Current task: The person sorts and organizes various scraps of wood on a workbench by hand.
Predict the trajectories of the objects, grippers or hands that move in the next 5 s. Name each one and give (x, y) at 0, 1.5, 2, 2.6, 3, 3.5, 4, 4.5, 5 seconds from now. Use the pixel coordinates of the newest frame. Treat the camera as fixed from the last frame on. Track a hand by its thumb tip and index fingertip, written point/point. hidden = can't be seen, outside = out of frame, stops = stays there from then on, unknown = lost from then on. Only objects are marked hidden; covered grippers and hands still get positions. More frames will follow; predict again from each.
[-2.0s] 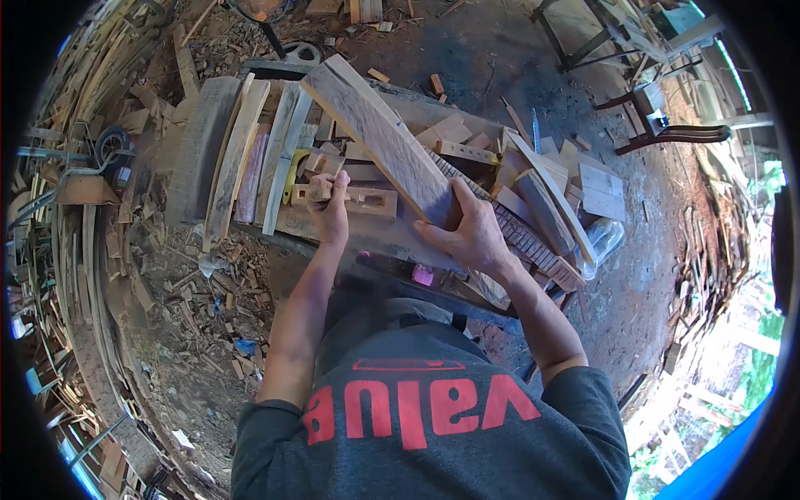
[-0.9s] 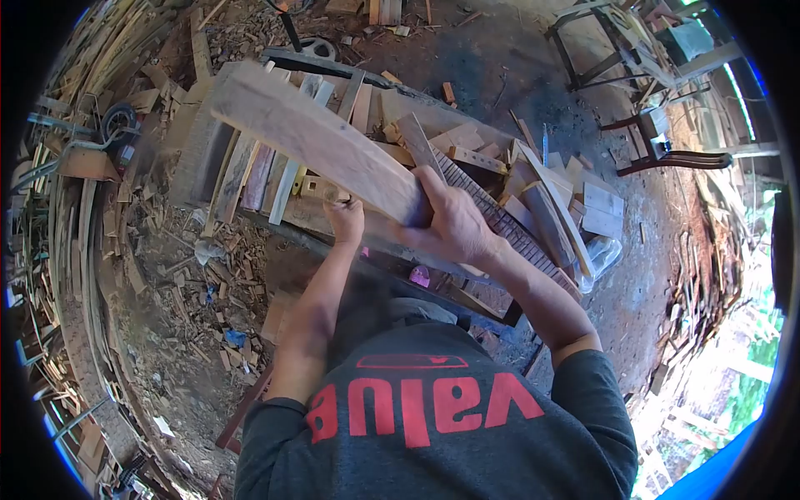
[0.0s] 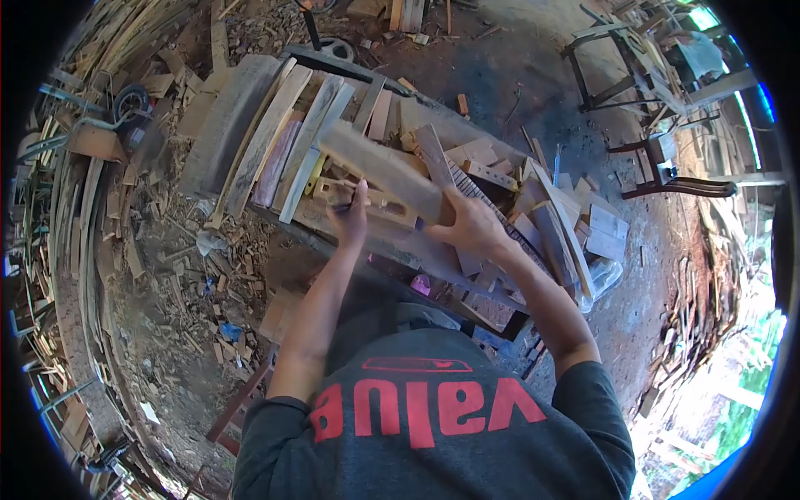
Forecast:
long thick wooden plank: (406, 187) (410, 184) (408, 188) (448, 174) (497, 200) (491, 194) (528, 248) (441, 223) (499, 296)
wooden-handled chisel: (344, 200) (339, 201) (340, 203) (383, 200) (383, 231) (377, 230) (392, 213) (389, 213) (379, 231)
left hand: (364, 184)/(359, 182) (361, 185)/(356, 193) (362, 188)/(354, 195) (410, 193)/(394, 192) (410, 242)/(397, 239) (402, 240)/(388, 230) (413, 215)/(402, 203) (408, 217)/(399, 203) (398, 239)/(390, 228)
right hand: (431, 229)/(448, 201) (436, 237)/(453, 207) (436, 243)/(451, 214) (444, 235)/(470, 219) (444, 251)/(471, 245) (428, 243)/(460, 242) (420, 292)/(458, 270) (418, 282)/(445, 270) (408, 314)/(437, 303)

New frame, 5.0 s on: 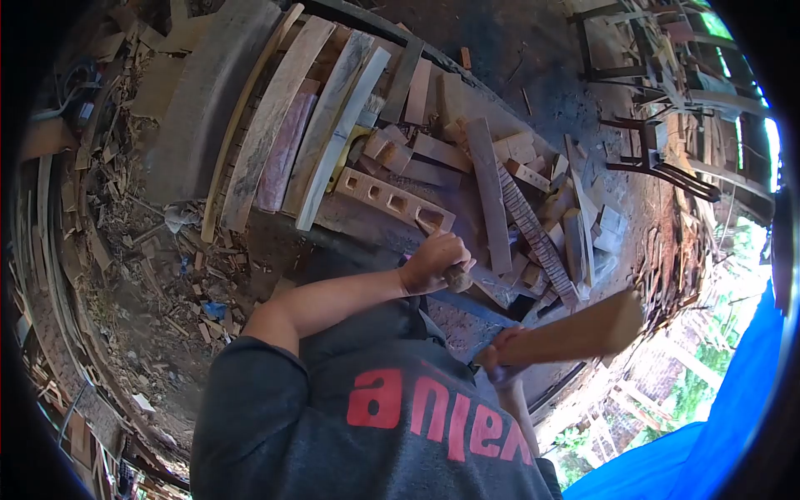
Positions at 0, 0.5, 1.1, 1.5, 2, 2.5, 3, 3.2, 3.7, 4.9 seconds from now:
long thick wooden plank: (562, 337) (491, 271) (505, 242) (528, 235) (509, 233) (453, 261) (460, 276) (440, 242) (481, 256) (487, 227)
wooden-handled chisel: (446, 262) (437, 266) (370, 233) (376, 248) (408, 255) (402, 250) (395, 240) (386, 240) (417, 238) (419, 236)
left hand: (465, 271)/(464, 264) (456, 280)/(451, 270) (396, 221)/(384, 227) (407, 240)/(395, 233) (429, 252)/(427, 240) (421, 245)/(418, 238) (416, 238)/(409, 231) (414, 240)/(405, 231) (432, 239)/(427, 231) (441, 238)/(431, 230)
right hand: (479, 348)/(504, 336) (477, 321)/(499, 308) (502, 293)/(520, 274) (529, 288)/(545, 265) (525, 285)/(538, 260) (507, 294)/(519, 264) (510, 316)/(532, 279) (497, 274)/(504, 241) (513, 309)/(531, 269) (510, 288)/(531, 251)

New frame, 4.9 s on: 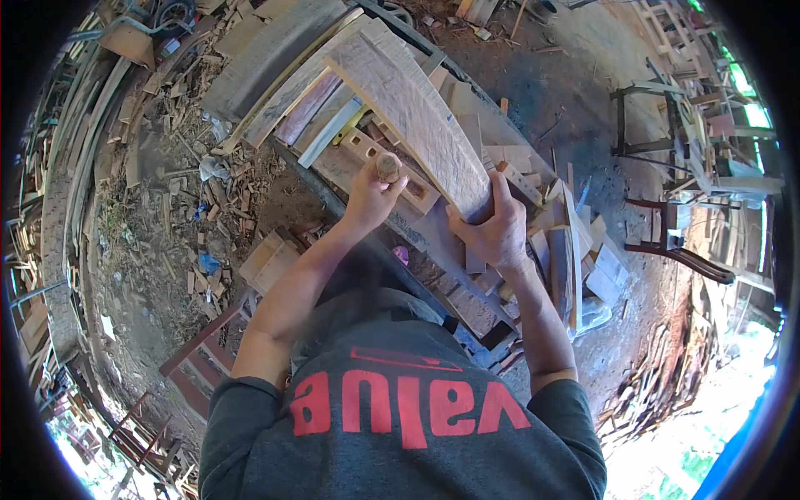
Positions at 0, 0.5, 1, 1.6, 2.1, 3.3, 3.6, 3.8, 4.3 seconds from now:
long thick wooden plank: (431, 137) (415, 170) (412, 122) (421, 135) (492, 130) (462, 141) (463, 140) (474, 145) (497, 209)
wooden-handled chisel: (386, 170) (388, 181) (388, 174) (390, 166) (397, 165) (403, 169) (415, 175) (437, 189) (444, 192)
left hand: (406, 178)/(398, 167) (404, 185)/(403, 175) (403, 184)/(398, 169) (404, 184)/(400, 173) (408, 177)/(402, 163) (419, 180)/(413, 163) (427, 185)/(422, 168) (442, 193)/(444, 178) (460, 199)/(465, 184)
right hand: (452, 214)/(478, 178) (457, 227)/(470, 191) (448, 220)/(474, 178) (457, 211)/(473, 174) (459, 208)/(489, 172) (477, 216)/(503, 186) (480, 223)/(507, 186) (484, 220)/(510, 193) (494, 268)/(513, 250)

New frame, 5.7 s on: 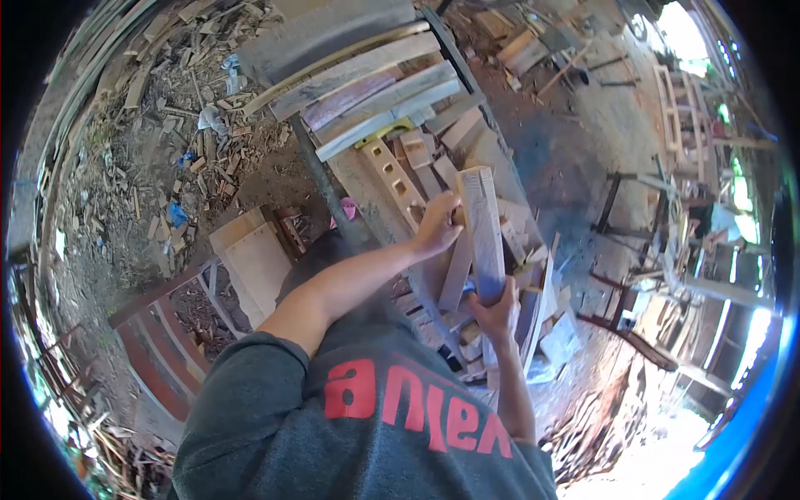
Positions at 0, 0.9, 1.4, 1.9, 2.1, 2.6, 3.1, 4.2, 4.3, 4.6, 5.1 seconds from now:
long thick wooden plank: (485, 244) (558, 246) (491, 221) (513, 224) (508, 242) (540, 260) (591, 265) (559, 268) (491, 221) (491, 222) (533, 192)
wooden-handled chisel: (448, 215) (450, 212) (447, 205) (414, 155) (418, 158) (448, 233) (455, 219) (451, 205) (450, 206) (448, 200) (445, 191)
left hand: (465, 216)/(463, 209) (461, 213)/(457, 205) (463, 211)/(455, 203) (440, 169)/(433, 164) (446, 166)/(425, 170) (470, 237)/(456, 231) (469, 223)/(463, 215) (468, 211)/(459, 203) (470, 216)/(462, 207) (468, 212)/(456, 204) (460, 201)/(456, 190)
right hand: (477, 291)/(500, 277) (487, 277)/(516, 269) (483, 284)/(511, 264) (489, 270)/(515, 257) (479, 287)/(502, 283) (493, 304)/(524, 293) (510, 291)/(540, 275) (535, 295)/(538, 274) (484, 278)/(505, 267) (489, 285)/(507, 273) (490, 260)/(517, 244)

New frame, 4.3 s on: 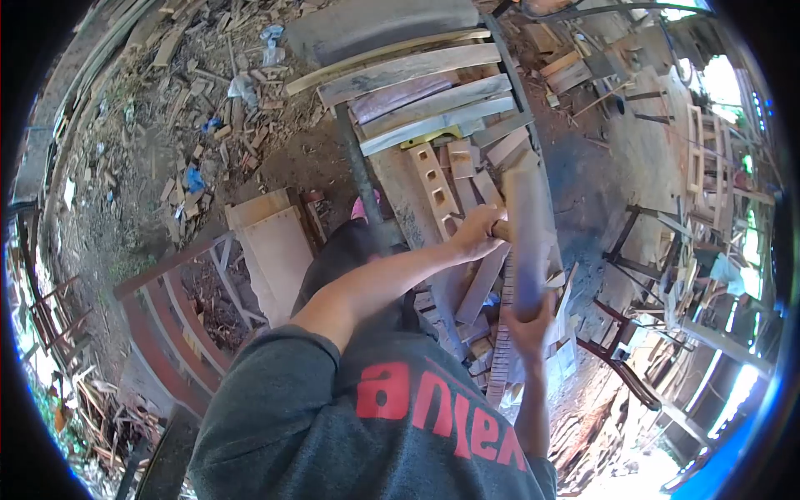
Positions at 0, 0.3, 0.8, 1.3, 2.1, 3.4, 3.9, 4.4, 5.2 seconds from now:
long thick wooden plank: (529, 250) (527, 250) (577, 233) (580, 231) (583, 274) (522, 345) (516, 298) (586, 348) (536, 306)
wooden-handled chisel: (490, 227) (491, 222) (489, 212) (488, 197) (476, 242) (480, 267) (484, 261) (484, 257) (485, 215)
left hand: (508, 240)/(502, 231) (508, 237)/(498, 228) (502, 225)/(499, 212) (503, 214)/(492, 207) (488, 251)/(479, 243) (492, 267)/(489, 262) (496, 259)/(491, 254) (495, 257)/(492, 252) (502, 224)/(487, 224)
right hand: (512, 304)/(533, 297) (515, 311)/(532, 301) (525, 291)/(552, 280) (523, 274)/(549, 266) (518, 310)/(555, 305) (482, 355)/(502, 350) (487, 342)/(506, 338) (516, 343)/(542, 341) (501, 343)/(521, 331)

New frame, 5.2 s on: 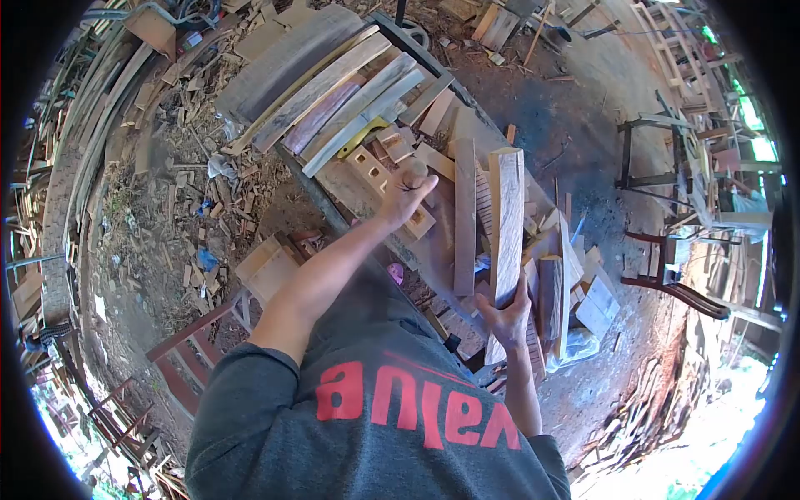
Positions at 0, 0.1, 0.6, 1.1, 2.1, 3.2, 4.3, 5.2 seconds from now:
long thick wooden plank: (506, 244) (509, 243) (532, 245) (584, 240) (520, 269) (545, 257) (541, 222) (483, 248)
wooden-handled chisel: (411, 177) (423, 191) (444, 229) (444, 227) (442, 219) (438, 209) (422, 185) (392, 182)
left hand: (434, 179)/(417, 185) (445, 189)/(431, 193) (454, 230)/(453, 221) (455, 226)/(450, 219) (455, 217)/(451, 210) (447, 210)/(442, 201) (436, 189)/(431, 187) (415, 201)/(407, 194)
right hand: (481, 296)/(504, 277) (481, 297)/(503, 278) (491, 304)/(514, 287) (511, 293)/(548, 268) (478, 296)/(501, 288) (485, 280)/(510, 262) (485, 268)/(500, 253) (463, 298)/(487, 282)

